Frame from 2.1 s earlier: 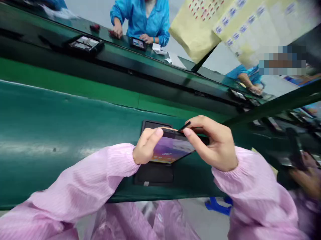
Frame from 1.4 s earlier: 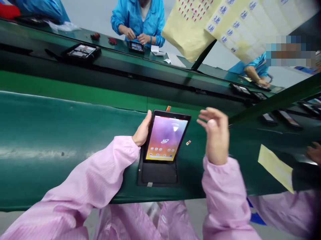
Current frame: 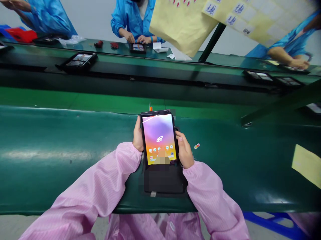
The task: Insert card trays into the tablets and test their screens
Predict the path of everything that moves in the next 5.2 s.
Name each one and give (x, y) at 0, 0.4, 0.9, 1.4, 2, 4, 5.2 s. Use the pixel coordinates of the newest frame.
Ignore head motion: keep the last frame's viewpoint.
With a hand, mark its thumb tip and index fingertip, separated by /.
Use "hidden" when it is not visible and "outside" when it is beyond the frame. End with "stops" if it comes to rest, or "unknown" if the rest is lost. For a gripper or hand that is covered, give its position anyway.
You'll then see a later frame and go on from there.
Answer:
black tablet: (159, 139) (159, 139) (159, 139) (159, 139) (158, 139) (145, 146) (165, 152)
left hand: (140, 116)/(157, 118) (139, 116)/(157, 118) (140, 116)/(158, 118) (139, 116)/(157, 119) (140, 116)/(158, 117) (107, 163)/(121, 136) (132, 127)/(150, 124)
right hand: (179, 137)/(173, 132) (180, 137)/(173, 132) (180, 137)/(173, 132) (180, 137)/(173, 132) (156, 145)/(156, 128) (128, 226)/(138, 168) (180, 124)/(173, 119)

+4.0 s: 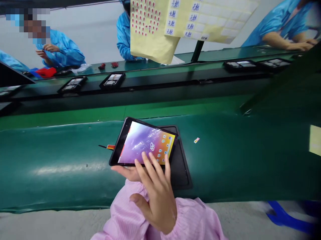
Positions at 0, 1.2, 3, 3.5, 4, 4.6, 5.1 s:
black tablet: (144, 143) (162, 142) (163, 147) (157, 146) (151, 145) (142, 143) (163, 155)
small orange test card: (111, 147) (111, 147) (197, 105) (209, 147) stops
left hand: (112, 157)/(124, 137) (130, 128)/(145, 124) (144, 127)/(159, 128) (131, 139)/(147, 132) unknown
right hand: (129, 199)/(137, 159) (160, 117)/(157, 114) (202, 104)/(201, 109) (169, 158)/(180, 137) (129, 199)/(139, 159) (132, 187)/(142, 157) (191, 176)/(196, 155)

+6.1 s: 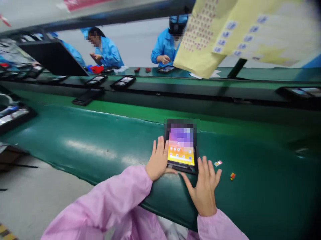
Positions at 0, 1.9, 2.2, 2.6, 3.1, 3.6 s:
black tablet: (89, 96) hidden (157, 151) (175, 167) (179, 168) (178, 169)
black foam tray: (89, 99) hidden (159, 154) (175, 169) (180, 170) (179, 171)
right hand: (183, 177)/(201, 161) (162, 177)/(165, 164) (201, 182)/(201, 170) (207, 178)/(208, 168) (207, 177)/(206, 169) (174, 206)/(205, 181)

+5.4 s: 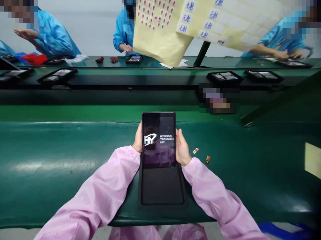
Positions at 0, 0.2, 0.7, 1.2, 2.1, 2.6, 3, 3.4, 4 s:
black tablet: (159, 140) (158, 143) (159, 141) (159, 141) (159, 141) (159, 142) (159, 145) stops

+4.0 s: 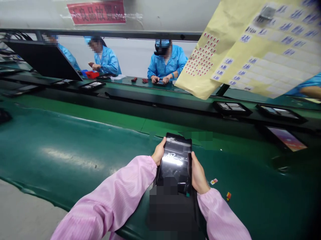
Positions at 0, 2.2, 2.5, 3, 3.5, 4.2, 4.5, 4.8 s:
right hand: (191, 151)/(183, 150) (194, 150)/(183, 149) (193, 151)/(183, 148) (199, 151)/(186, 148) (192, 152)/(183, 150) (195, 150)/(182, 149) stops

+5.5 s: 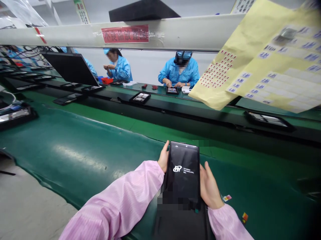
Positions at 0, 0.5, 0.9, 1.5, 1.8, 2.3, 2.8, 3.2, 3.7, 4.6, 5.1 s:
black tablet: (183, 175) (183, 177) (183, 177) (184, 179) (185, 177) (186, 171) (186, 169) (185, 168) (186, 170) (181, 166) (200, 179)
left hand: (169, 141)/(184, 148) (172, 142)/(186, 149) (172, 142)/(186, 148) (171, 143)/(185, 150) (175, 145)/(189, 153) (173, 146)/(183, 149) (173, 144)/(183, 151) (174, 144)/(183, 151) (173, 144)/(184, 151) (171, 141)/(185, 147) (197, 146)/(202, 151)
right hand: (202, 160)/(190, 158) (200, 161)/(192, 159) (199, 161)/(190, 160) (197, 162)/(191, 163) (198, 162)/(191, 163) (198, 162)/(187, 161) (199, 161)/(186, 161) (199, 161)/(185, 161) (197, 162)/(185, 162) (205, 166)/(204, 160) (246, 214)/(249, 211)

